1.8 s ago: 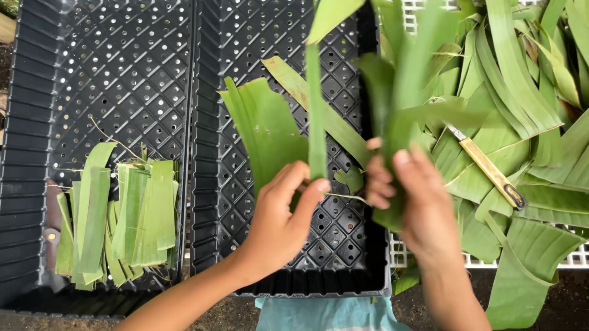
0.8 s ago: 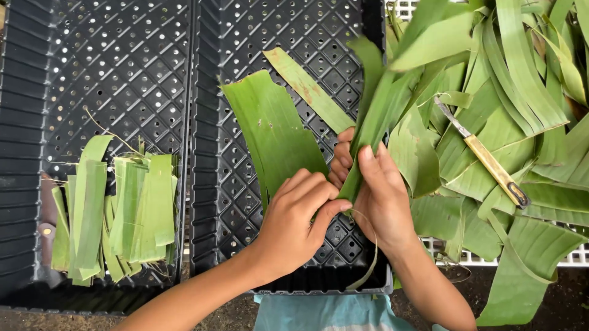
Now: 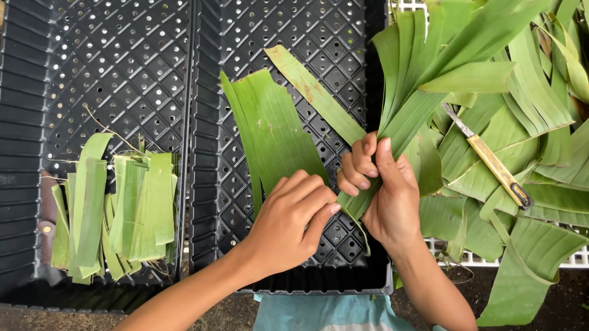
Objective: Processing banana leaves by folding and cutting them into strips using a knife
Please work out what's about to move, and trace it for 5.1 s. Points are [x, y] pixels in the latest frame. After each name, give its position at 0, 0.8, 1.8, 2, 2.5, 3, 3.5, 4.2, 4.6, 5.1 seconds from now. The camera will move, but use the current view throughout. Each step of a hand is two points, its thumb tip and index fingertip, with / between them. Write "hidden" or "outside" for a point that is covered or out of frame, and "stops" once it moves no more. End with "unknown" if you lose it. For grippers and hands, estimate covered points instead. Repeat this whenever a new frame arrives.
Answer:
bundle of banana leaf strips: [410, 115] [336, 149] [375, 101] [372, 101] [365, 101] [422, 101] [533, 164] [332, 145] [339, 120] [351, 131]
wide banana leaf piece: [274, 136] [291, 146] [319, 130] [325, 117] [305, 122] [269, 127] [241, 151] [298, 172] [302, 139] [320, 127]
thin green leaf strip with trailing fibre: hidden [236, 116] [262, 117] stops
left hand: [336, 204]/[325, 214] [339, 241]/[340, 229] [319, 188]/[316, 162] [319, 188]/[311, 177] [327, 184]/[304, 203] [230, 166]/[235, 169] [222, 162]/[221, 160] [324, 188]/[326, 182] [326, 177]/[324, 169] [331, 176]/[335, 180]
right hand: [383, 141]/[369, 158] [332, 185]/[354, 206] [358, 166]/[339, 145] [366, 168]/[361, 153] [340, 180]/[362, 197] [388, 149]/[375, 149] [549, 155]/[525, 154] [341, 187]/[326, 159] [359, 184]/[346, 160] [345, 189]/[342, 185]

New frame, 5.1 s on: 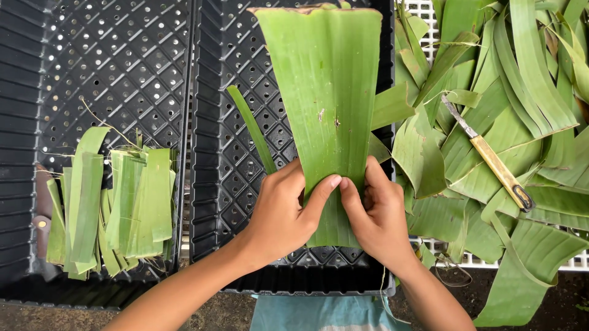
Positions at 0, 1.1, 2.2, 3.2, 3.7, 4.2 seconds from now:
bundle of banana leaf strips: [354, 129] [410, 107] [397, 117] [363, 127] [389, 122] [398, 117]
wide banana leaf piece: [324, 124] [356, 120] [309, 143] [346, 118] hidden hidden
left hand: [334, 174]/[337, 178] [348, 213]/[341, 200] [312, 194]/[326, 177] [335, 175]/[319, 186] [326, 174]/[310, 196] [346, 205]/[334, 216]
right hand: [347, 188]/[344, 184] [387, 152]/[387, 166] [383, 147]/[369, 147] [349, 177]/[363, 197] [370, 162]/[368, 169] [382, 149]/[368, 138]

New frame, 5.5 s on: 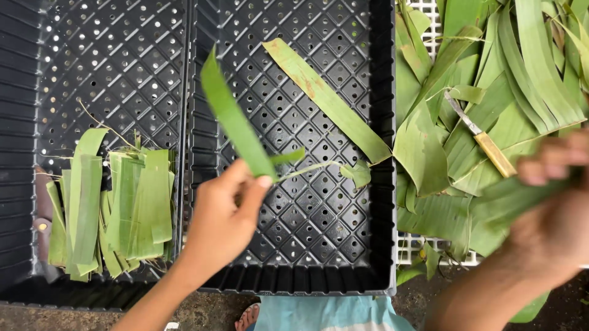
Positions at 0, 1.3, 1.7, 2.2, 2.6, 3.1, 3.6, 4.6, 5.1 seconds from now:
bundle of banana leaf strips: hidden [358, 119] [376, 125] [385, 118] [387, 129] [436, 111] [424, 115] [320, 106] [318, 90]
thin green leaf strip with trailing fibre: [287, 158] [238, 157] [238, 157] [238, 157] [238, 157] [243, 163] [217, 136] stops
left hand: [266, 182]/[271, 188] [334, 196]/[328, 208] [339, 200]/[327, 213] [335, 194]/[332, 202] [336, 199]/[322, 214] [314, 211]/[300, 226] [326, 168]/[323, 149] [354, 76]/[331, 127] [356, 80]/[339, 126]

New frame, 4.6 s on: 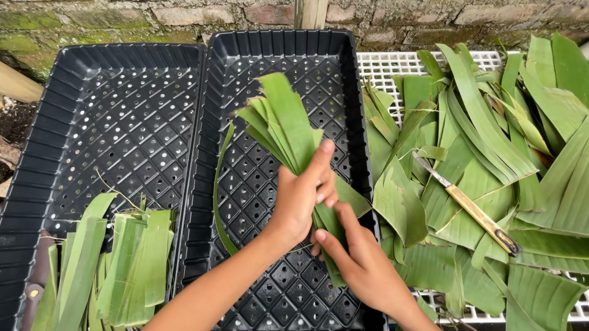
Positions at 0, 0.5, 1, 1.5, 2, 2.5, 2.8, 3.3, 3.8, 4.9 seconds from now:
bundle of banana leaf strips: [306, 170] [302, 157] [310, 155] [325, 147] [364, 179] [370, 189] [374, 197] [370, 205] [353, 182] [354, 208]
left hand: [330, 145]/[315, 187] [331, 148]/[321, 186] [334, 146]/[343, 185] [354, 166]/[353, 201] [373, 223]/[346, 251] [365, 236]/[327, 261] [362, 244]/[322, 267] [359, 243]/[357, 257] [343, 220]/[332, 259] [354, 229]/[365, 227]
right hand: [317, 235]/[318, 217] [319, 236]/[331, 202] [425, 230]/[395, 193] [394, 195]/[369, 172] [412, 161]/[404, 166] [404, 163]/[398, 153] [406, 188]/[395, 180] [401, 213]/[398, 204] [440, 203]/[383, 175] [359, 173]/[352, 158]

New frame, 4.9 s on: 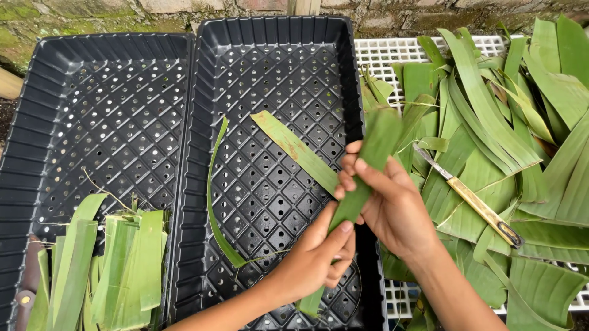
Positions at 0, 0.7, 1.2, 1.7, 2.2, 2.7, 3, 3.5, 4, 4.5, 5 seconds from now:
knife with wooden handle: [467, 195] [467, 195] [472, 170] [377, 211] [379, 203] [391, 207] [381, 205] [381, 209] [385, 205] stops
bundle of banana leaf strips: [352, 204] [354, 192] [329, 190] [321, 179] [327, 193] [352, 226] [330, 236] [324, 239] [330, 235] stops
left hand: [352, 226]/[363, 223] [337, 217]/[352, 216] [326, 207]/[330, 180] [318, 197]/[322, 166] [330, 202]/[337, 171] [332, 201]/[346, 181] [325, 204]/[337, 188] [343, 201]/[333, 199] [343, 199]/[318, 202] [341, 198]/[337, 211] [345, 204]/[344, 212]
right hand: [357, 167]/[349, 151] [398, 189]/[401, 173] [481, 192]/[482, 184] [402, 227]/[390, 209] [419, 214]/[393, 192] [419, 218]/[396, 193] [421, 213]/[393, 190] [425, 222]/[394, 194] [424, 220]/[398, 192] [424, 219]/[398, 191] [395, 219]/[395, 185]

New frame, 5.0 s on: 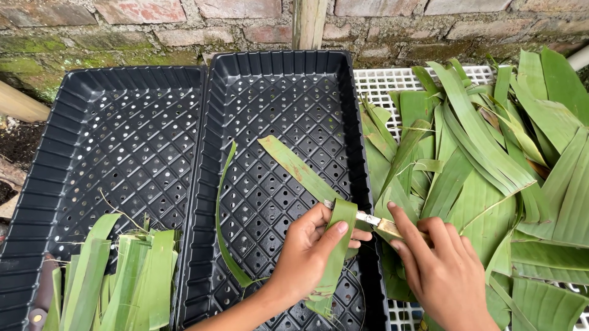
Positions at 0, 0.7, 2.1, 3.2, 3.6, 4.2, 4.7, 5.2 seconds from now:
knife with wooden handle: [385, 224] [390, 221] [394, 219] [425, 193] [428, 199] stops
bundle of banana leaf strips: [334, 253] [338, 243] [328, 250] [309, 253] [320, 256] [224, 267] [132, 293] [126, 290]
left hand: [348, 224]/[348, 230] [347, 223]/[346, 232] [341, 230]/[333, 241] [319, 239]/[313, 246] [328, 251]/[316, 256] [204, 291]/[211, 277] outside/[114, 323] [146, 315]/[146, 291]
right hand: [397, 238]/[395, 205] [397, 233]/[407, 230] [408, 215]/[425, 231] [420, 202]/[428, 185] [328, 231]/[335, 242] [241, 235]/[244, 239] [137, 258]/[135, 240] [226, 231]/[228, 219]

